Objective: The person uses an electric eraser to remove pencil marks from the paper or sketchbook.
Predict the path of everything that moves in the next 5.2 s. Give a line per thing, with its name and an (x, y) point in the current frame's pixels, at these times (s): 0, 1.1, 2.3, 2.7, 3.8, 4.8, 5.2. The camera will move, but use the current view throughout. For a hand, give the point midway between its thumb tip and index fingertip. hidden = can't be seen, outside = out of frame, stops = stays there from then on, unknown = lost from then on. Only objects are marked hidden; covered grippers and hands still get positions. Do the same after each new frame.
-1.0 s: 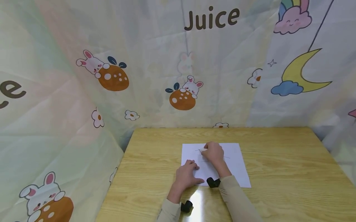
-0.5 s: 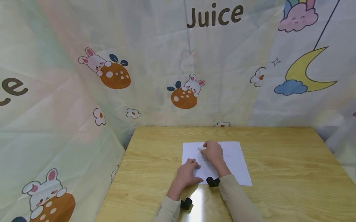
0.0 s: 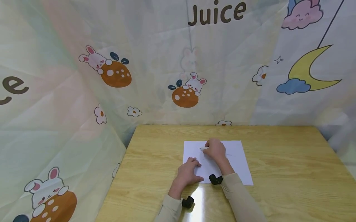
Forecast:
white electric eraser: (205, 149) (204, 148) (202, 149) (202, 148) (201, 149) (243, 162) (240, 159)
right hand: (207, 149) (206, 149) (204, 151) (204, 151) (204, 150) (245, 163) (241, 161)

